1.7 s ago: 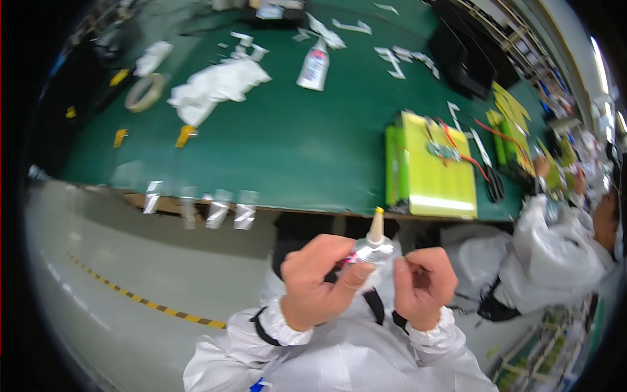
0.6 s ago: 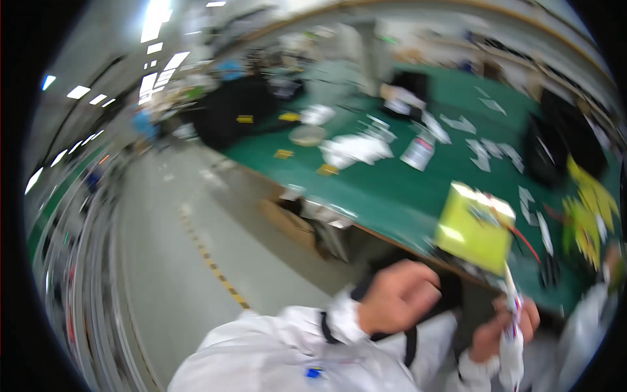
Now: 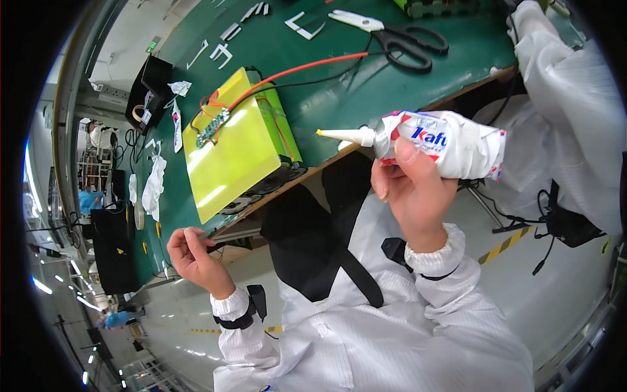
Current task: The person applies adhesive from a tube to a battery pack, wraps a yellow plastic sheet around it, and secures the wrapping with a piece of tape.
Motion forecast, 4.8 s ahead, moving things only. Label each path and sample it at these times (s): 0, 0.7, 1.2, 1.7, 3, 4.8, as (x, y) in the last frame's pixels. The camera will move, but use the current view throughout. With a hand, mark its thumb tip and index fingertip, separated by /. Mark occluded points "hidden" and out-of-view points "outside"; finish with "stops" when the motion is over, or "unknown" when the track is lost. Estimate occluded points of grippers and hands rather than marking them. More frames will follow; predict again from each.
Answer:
crumpled white Kafuter adhesive tube: (436, 144) (400, 160) hidden hidden hidden hidden
left hand: (187, 231)/(188, 228) (178, 219)/(175, 215) (180, 222)/(176, 216) (184, 220)/(179, 216) (182, 221)/(178, 215) (182, 221)/(174, 214)
right hand: (402, 142)/(396, 134) (356, 160)/(355, 163) unknown

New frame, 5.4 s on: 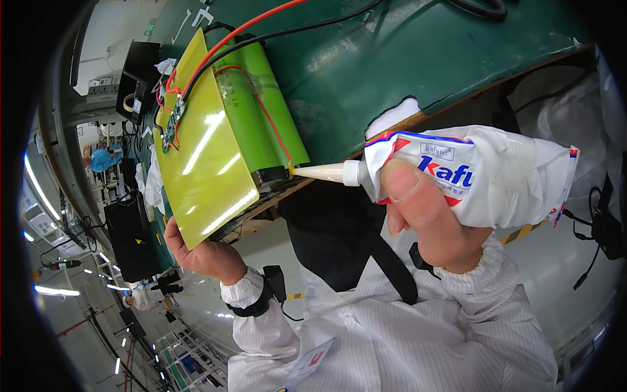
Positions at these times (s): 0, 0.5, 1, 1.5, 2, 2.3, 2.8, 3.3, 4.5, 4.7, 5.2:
crumpled white Kafuter adhesive tube: hidden hidden hidden (466, 179) (471, 176) (467, 174) (467, 182) (518, 167) (176, 316) (175, 313) (160, 241)
green battery pack with yellow top and wires: (225, 135) (226, 136) (224, 137) (224, 137) (223, 138) (223, 137) (221, 138) (233, 139) (116, 298) stops
left hand: (185, 221)/(177, 214) (185, 220)/(178, 213) (185, 220)/(178, 213) (185, 219)/(179, 213) (186, 220)/(178, 213) (187, 218)/(179, 213) (185, 218)/(178, 214) (182, 217)/(180, 214) (212, 319)/(225, 298) (207, 316)/(219, 296) (193, 237)/(201, 218)

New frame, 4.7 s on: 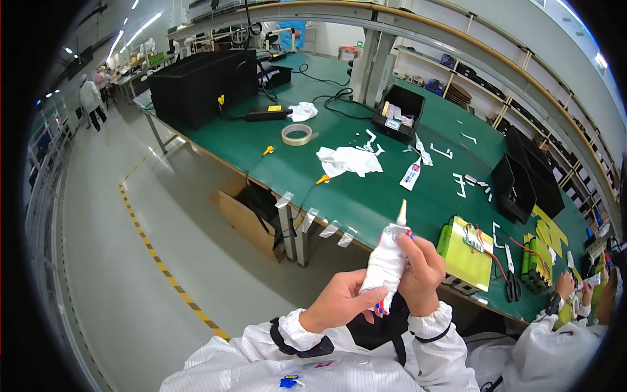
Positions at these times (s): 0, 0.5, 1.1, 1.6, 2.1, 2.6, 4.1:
crumpled white Kafuter adhesive tube: (386, 265) (379, 215) (380, 174) (386, 172) (392, 178) stops
left hand: (384, 288)/(389, 287) (386, 242)/(387, 239) (319, 283)/(331, 274) (350, 322)/(367, 310) (511, 326)/(520, 319) (543, 271)/(551, 264) (545, 321)/(556, 312)
right hand: (396, 248)/(399, 231) (390, 223)/(383, 219) (385, 171)/(389, 177) (388, 167)/(397, 165) (400, 244)/(412, 230) (400, 252)/(407, 244) (395, 253)/(401, 246)

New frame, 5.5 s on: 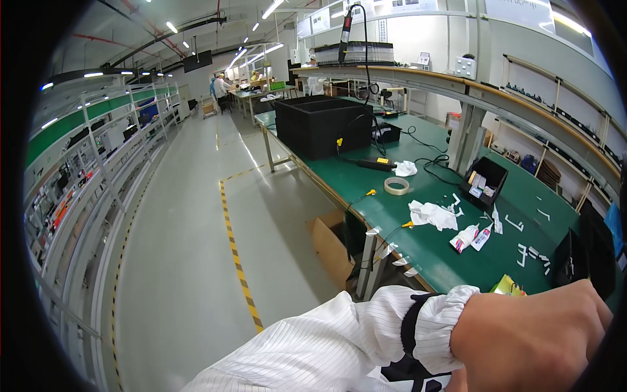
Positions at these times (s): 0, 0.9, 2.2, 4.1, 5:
right hand: (447, 302)/(452, 299) (432, 317)/(436, 316) (520, 345)/(523, 335) (585, 304)/(584, 308) (583, 302)/(582, 302)

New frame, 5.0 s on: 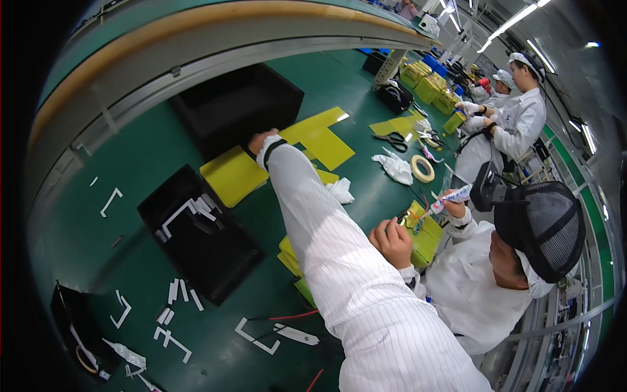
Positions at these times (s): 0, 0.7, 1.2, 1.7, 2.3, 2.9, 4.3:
T-shaped yellow plastic sheet: (318, 135) (316, 128) (310, 123) (298, 114) (327, 115) hidden outside
right hand: (260, 150)/(258, 148) (270, 157)/(255, 142) (280, 117)/(280, 113) (303, 86)/(304, 86) (370, 53)/(370, 51) unknown

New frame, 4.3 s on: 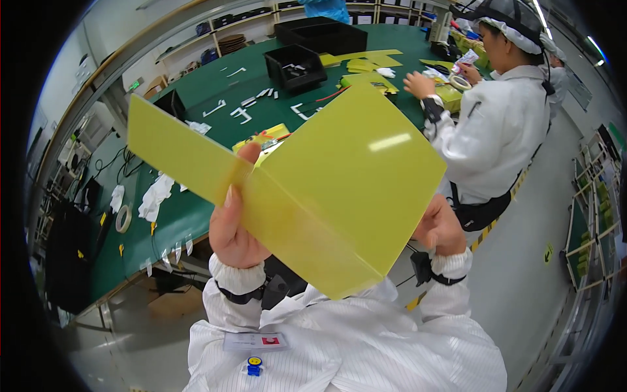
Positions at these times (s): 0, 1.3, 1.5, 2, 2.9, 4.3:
green battery pack with yellow top and wires: (263, 142) (263, 142) (263, 142) (263, 142) (269, 159) (234, 142)
T-shaped yellow plastic sheet: (328, 196) (308, 201) (297, 253) (193, 296) (214, 276) (297, 169)
left hand: (222, 196)/(246, 143) (257, 288)/(267, 218) (264, 319)/(266, 270) (182, 357)/(177, 331) (196, 331)/(200, 300) (283, 189)/(273, 167)
right hand: (425, 238)/(405, 225) (351, 192)/(346, 172) (344, 280)/(333, 262) (307, 181)/(317, 160) (296, 177)/(304, 165) (352, 173)/(327, 145)

